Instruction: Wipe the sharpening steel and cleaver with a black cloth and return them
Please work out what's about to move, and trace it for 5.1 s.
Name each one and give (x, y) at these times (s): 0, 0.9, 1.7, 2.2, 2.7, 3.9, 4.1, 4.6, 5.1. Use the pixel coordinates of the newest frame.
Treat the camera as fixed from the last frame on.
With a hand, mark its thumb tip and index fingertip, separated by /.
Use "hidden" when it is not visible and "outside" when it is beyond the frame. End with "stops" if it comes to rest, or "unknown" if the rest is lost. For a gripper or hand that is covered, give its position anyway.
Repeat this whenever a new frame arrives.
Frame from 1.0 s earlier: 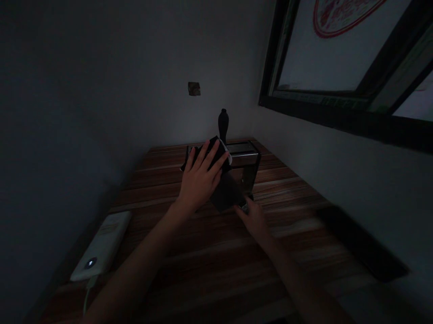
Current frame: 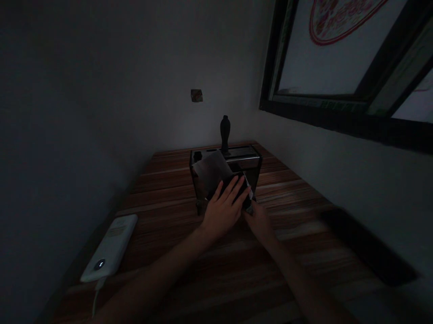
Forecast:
black cloth: (229, 188) (230, 187) (221, 173) (214, 163) (226, 180) (230, 186) (223, 175) (212, 161) (220, 170)

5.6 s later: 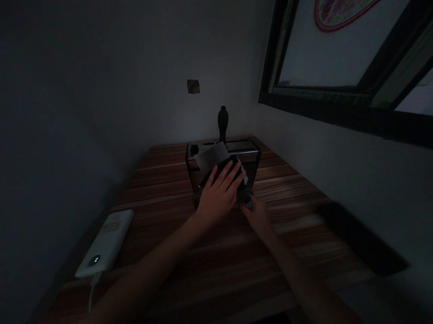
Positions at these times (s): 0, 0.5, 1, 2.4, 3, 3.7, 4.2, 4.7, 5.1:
black cloth: (224, 174) (234, 190) (234, 191) hidden (224, 174) (233, 192) (229, 186) (214, 161) (208, 155)
left hand: (235, 191)/(246, 174) (247, 211)/(259, 195) (245, 210)/(256, 192) unknown

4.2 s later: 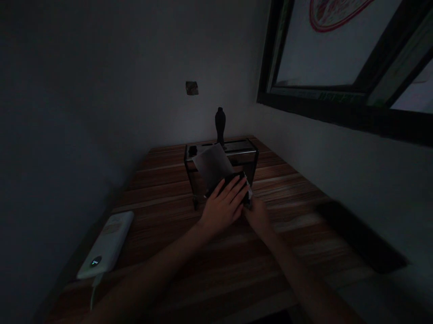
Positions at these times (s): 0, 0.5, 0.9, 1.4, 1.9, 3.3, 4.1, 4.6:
black cloth: (228, 186) (213, 162) (206, 156) (212, 161) (218, 169) (223, 175) (207, 156) (210, 158)
left hand: (242, 205)/(251, 188) (225, 179)/(234, 161) (220, 171)/(228, 152) (225, 176)/(232, 158) (230, 186)/(240, 168) (236, 193)/(244, 175) (220, 170)/(227, 150) (224, 175)/(232, 155)

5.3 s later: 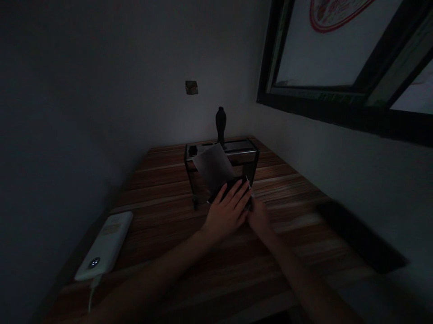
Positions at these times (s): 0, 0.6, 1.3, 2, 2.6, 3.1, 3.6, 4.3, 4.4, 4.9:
black cloth: (231, 190) (232, 191) (222, 172) (210, 154) (212, 159) (226, 180) (235, 192) (228, 182) (227, 179) (210, 157)
left hand: (246, 211)/(253, 191) (247, 211)/(255, 194) (233, 187)/(245, 172) (224, 168)/(232, 149) (225, 174)/(233, 155) (239, 198)/(249, 181) (249, 211)/(258, 193) (242, 198)/(252, 181) (240, 195)/(250, 178) (223, 169)/(233, 151)

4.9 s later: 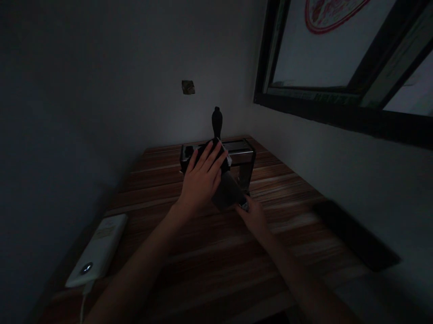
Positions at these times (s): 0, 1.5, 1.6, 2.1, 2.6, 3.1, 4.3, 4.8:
black cloth: (206, 157) (224, 183) (228, 191) (232, 193) (223, 179) hidden hidden (229, 193)
left hand: (220, 170)/(229, 152) (240, 203)/(249, 185) (245, 211)/(253, 191) (248, 215)/(257, 196) (239, 197)/(244, 178) unknown
right hand: (235, 204)/(235, 199) (239, 206)/(236, 198) (242, 208)/(236, 198) (244, 205)/(238, 196) (236, 205)/(235, 196) (235, 203)/(235, 198) (236, 204)/(235, 197) (239, 206)/(236, 203)

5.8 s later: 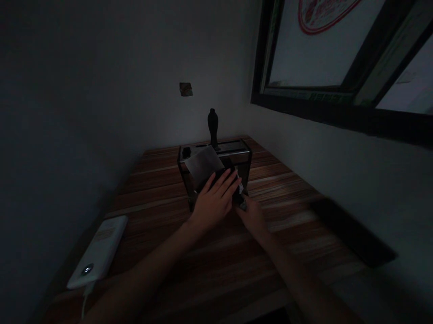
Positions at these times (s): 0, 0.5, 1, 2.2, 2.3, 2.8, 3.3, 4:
steel cleaver: (212, 176) (217, 182) (216, 182) (212, 181) (212, 181) (213, 181) (233, 179) (286, 142)
black cloth: (221, 180) (206, 163) (200, 154) (237, 234) (232, 242) (231, 240) (232, 240) (233, 245)
left hand: (231, 198)/(242, 180) (221, 177)/(228, 158) (213, 162)/(216, 141) (249, 253)/(265, 249) (245, 257)/(256, 251) (242, 257)/(255, 242) stops
right hand: (235, 205)/(233, 196) (233, 204)/(233, 197) (233, 204)/(233, 200) (232, 205)/(231, 201) (233, 204)/(232, 200) (232, 205)/(234, 196) (272, 213)/(267, 187) (316, 180)/(315, 177)

